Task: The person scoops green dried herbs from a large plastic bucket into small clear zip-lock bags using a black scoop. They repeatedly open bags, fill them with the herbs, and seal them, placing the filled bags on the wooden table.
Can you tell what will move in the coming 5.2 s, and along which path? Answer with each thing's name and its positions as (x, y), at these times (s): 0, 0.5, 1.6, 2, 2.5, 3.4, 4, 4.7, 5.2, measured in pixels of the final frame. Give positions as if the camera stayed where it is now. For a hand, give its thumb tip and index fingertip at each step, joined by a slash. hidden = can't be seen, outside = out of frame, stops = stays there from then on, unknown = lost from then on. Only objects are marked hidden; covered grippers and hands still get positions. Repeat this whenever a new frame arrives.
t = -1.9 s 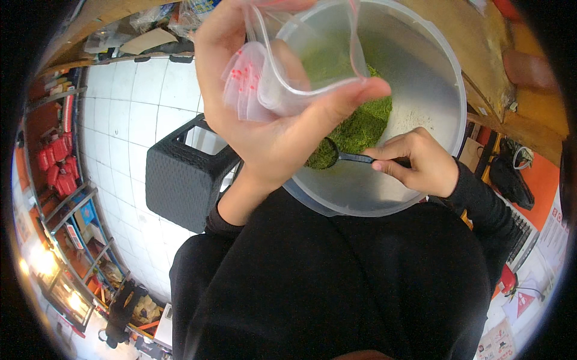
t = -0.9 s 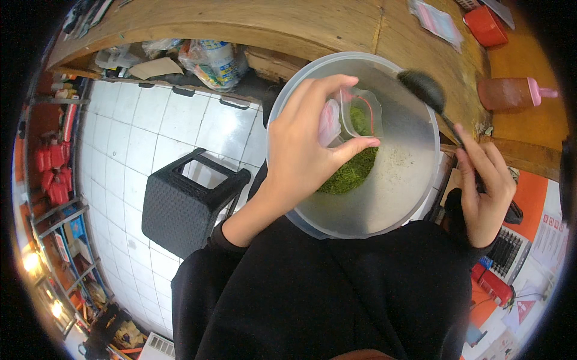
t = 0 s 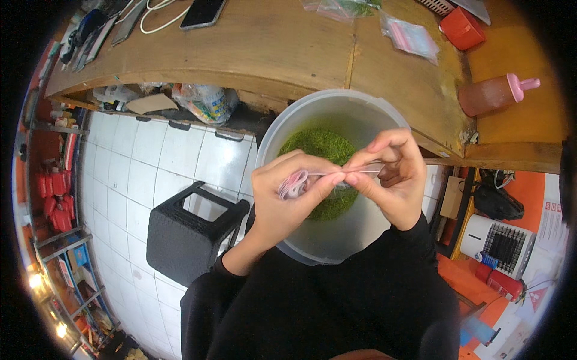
black plastic scoop: (369, 158) (343, 172) hidden hidden hidden hidden (315, 204) (388, 147) (405, 133)
bunch of empty zip-lock bags: (293, 184) (283, 169) (294, 162) (314, 178) (303, 176) (256, 174) (252, 167) (305, 157) (310, 162)
small clear zip-lock bag: (347, 176) outside hidden hidden hidden hidden hidden hidden hidden
small clear zip-lock bag: hidden hidden (317, 133) (328, 142) (332, 175) (285, 146) (284, 141) (331, 152) (334, 155)
left hand: (335, 174)/(331, 169) (319, 158)/(287, 141) (328, 164)/(315, 170) (325, 169)/(316, 165) (313, 160)/(324, 147) (326, 169)/(254, 107) (328, 167)/(257, 102) (346, 177)/(325, 127) (347, 175)/(325, 123)
right hand: (350, 175)/(370, 146) (353, 77)/(359, 37) (332, 166)/(331, 160) (338, 156)/(342, 146) (345, 171)/(349, 155) (339, 175)/(340, 173) (348, 212)/(341, 203) (421, 184)/(422, 169) (442, 184)/(435, 155)

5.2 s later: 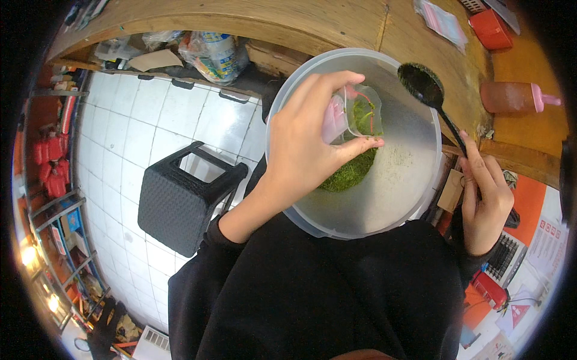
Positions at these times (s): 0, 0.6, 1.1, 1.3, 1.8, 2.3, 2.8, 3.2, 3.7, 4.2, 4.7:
black plastic scoop: (436, 106) (380, 147) stops
bunch of empty zip-lock bags: (333, 119) (314, 126) (313, 134) (319, 145) (300, 128) (313, 131) (316, 114) (313, 118) (302, 112) (319, 121) (339, 140)
small clear zip-lock bag: (363, 113) (371, 111) (375, 129) (374, 135) (371, 120) (376, 127) outside hidden hidden hidden hidden
small clear zip-lock bag: hidden hidden hidden hidden hidden hidden hidden (346, 137) (369, 97) (349, 89) (360, 102)
left hand: (371, 140)/(357, 78) (354, 119)/(344, 103) (357, 131)/(353, 123) (361, 150)/(355, 147) (349, 122)/(344, 117) (357, 129)/(355, 124) (342, 111)/(325, 82) (363, 127)/(352, 103) (354, 109)/(334, 100) (352, 123)/(340, 127) (347, 123)/(338, 126)
right hand: (465, 167)/(463, 136) (390, 118)/(400, 103) (381, 132)/(402, 102) (375, 141)/(390, 119) (380, 124)/(378, 113) (372, 129)/(372, 123) (399, 54)/(420, 10) (353, 144)/(351, 137) (396, 98)/(371, 89) (358, 126)/(362, 121) (349, 126)/(354, 112)

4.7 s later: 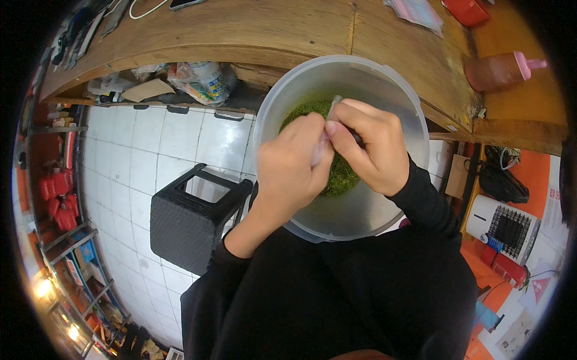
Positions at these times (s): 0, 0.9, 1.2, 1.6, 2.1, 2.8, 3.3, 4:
black plastic scoop: (357, 151) (357, 151) (357, 151) (357, 151) (357, 151) (303, 183) (326, 192) (391, 109)
bunch of empty zip-lock bags: (319, 149) (297, 137) (304, 131) (322, 146) (252, 141) (245, 150) (264, 148) (315, 127)
small clear zip-lock bag: (334, 110) (338, 156) (334, 154) (345, 124) (277, 100) (283, 110) (298, 106) (346, 117)
left hand: (324, 132)/(317, 136) (326, 124)/(324, 116) (319, 115)/(321, 98) (342, 134)/(344, 95) (315, 122)/(248, 68) (330, 147)/(249, 78) (365, 146)/(259, 62) (356, 142)/(333, 91)
right hand: (327, 134)/(330, 120) (345, 134)/(348, 116) (345, 145)/(351, 134) (359, 121)/(350, 113) (332, 126)/(338, 109) (341, 183)/(335, 181) (355, 200)/(348, 189) (440, 151)/(430, 120)

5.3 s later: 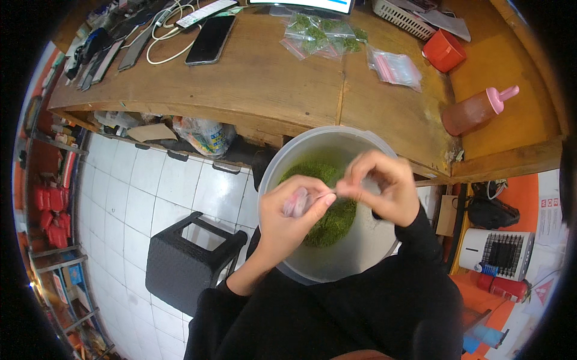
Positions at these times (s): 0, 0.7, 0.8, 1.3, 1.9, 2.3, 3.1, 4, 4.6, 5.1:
black plastic scoop: hidden hidden hidden hidden hidden hidden hidden hidden (318, 243) (378, 169)
bunch of empty zip-lock bags: (296, 202) (275, 196) (273, 194) (296, 199) (302, 200) (318, 210) hidden (256, 194) (255, 205) (307, 191)
small clear zip-lock bag: (332, 195) (282, 46) (282, 46) hidden hidden hidden hidden hidden hidden hidden
small clear zip-lock bag: hidden (311, 189) (326, 171) (324, 182) (325, 186) (334, 201) (328, 186) (285, 167) (282, 176) (328, 182)
left hand: (330, 199)/(320, 186) (311, 188)/(302, 187) (313, 182)/(305, 185) (327, 204)/(312, 208) (326, 197)/(320, 201) (329, 202)/(323, 199) (328, 189)/(312, 154) (311, 192)/(258, 137) (318, 204)/(264, 146) (343, 204)/(322, 161)
right hand: (348, 186)/(356, 176) (334, 187)/(336, 191) (350, 170)/(344, 182) (319, 196)/(336, 178) (331, 196)/(330, 190) (333, 186)/(333, 179) (349, 175)/(347, 159) (317, 224)/(316, 223) (340, 255)/(336, 248) (406, 197)/(398, 176)

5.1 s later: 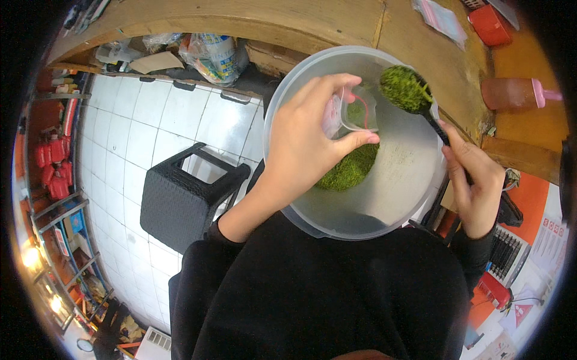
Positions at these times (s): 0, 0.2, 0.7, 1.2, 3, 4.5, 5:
black plastic scoop: (422, 108) (417, 107) (344, 173) stops
bunch of empty zip-lock bags: (332, 115) (334, 117) (337, 136) (305, 124) (290, 110) hidden hidden
small clear zip-lock bag: (359, 110) (368, 110) (369, 110) (369, 130) outside stops
small clear zip-lock bag: hidden hidden hidden hidden (378, 64) (358, 92) (331, 95)
left hand: (375, 141)/(356, 82) (373, 143)/(355, 79) (390, 147)/(351, 65) (353, 120)/(350, 112) (328, 91)/(322, 75) (358, 127)/(350, 123) (350, 131)/(344, 126)
right hand: (448, 152)/(444, 124) (450, 157)/(445, 121) (389, 131)/(391, 119) (385, 124)/(418, 106) (430, 72)/(433, 77) (365, 123)/(367, 122) (360, 122)/(371, 116)

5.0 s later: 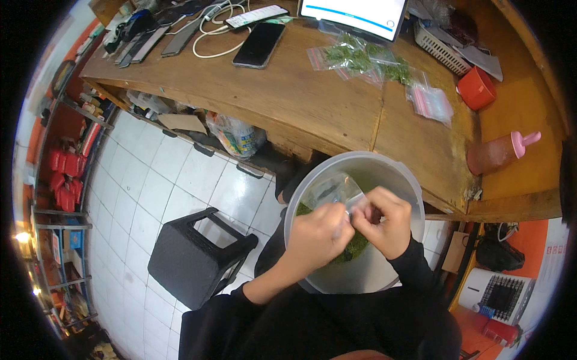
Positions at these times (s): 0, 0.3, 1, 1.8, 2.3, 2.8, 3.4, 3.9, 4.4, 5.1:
black plastic scoop: (344, 250) (344, 250) (344, 250) (332, 251) (325, 252) (362, 243) (412, 193) (335, 254) stops
bunch of empty zip-lock bags: hidden (335, 222) (312, 218) (280, 211) (289, 212) (303, 223) (335, 211) (315, 217) (322, 222) (314, 210)
small clear zip-lock bag: (335, 193) (356, 229) (356, 204) (296, 183) (308, 182) (332, 195) (358, 205) (355, 204) (362, 222) (352, 62)
left hand: (348, 220)/(344, 216) (357, 220)/(355, 210) (352, 210)/(349, 182) (309, 204)/(287, 161) (333, 216)/(290, 154) (358, 230)/(327, 169) (363, 224)/(356, 181) (348, 208)/(342, 189) (352, 222)/(351, 216) (347, 209)/(328, 196)
right hand: (356, 213)/(364, 208) (363, 214)/(366, 204) (371, 205)/(371, 187) (339, 215)/(334, 206) (348, 259)/(339, 256) (375, 251)/(371, 246) (429, 228)/(425, 205) (376, 211)/(383, 204) (370, 220)/(390, 192) (341, 235)/(357, 208)

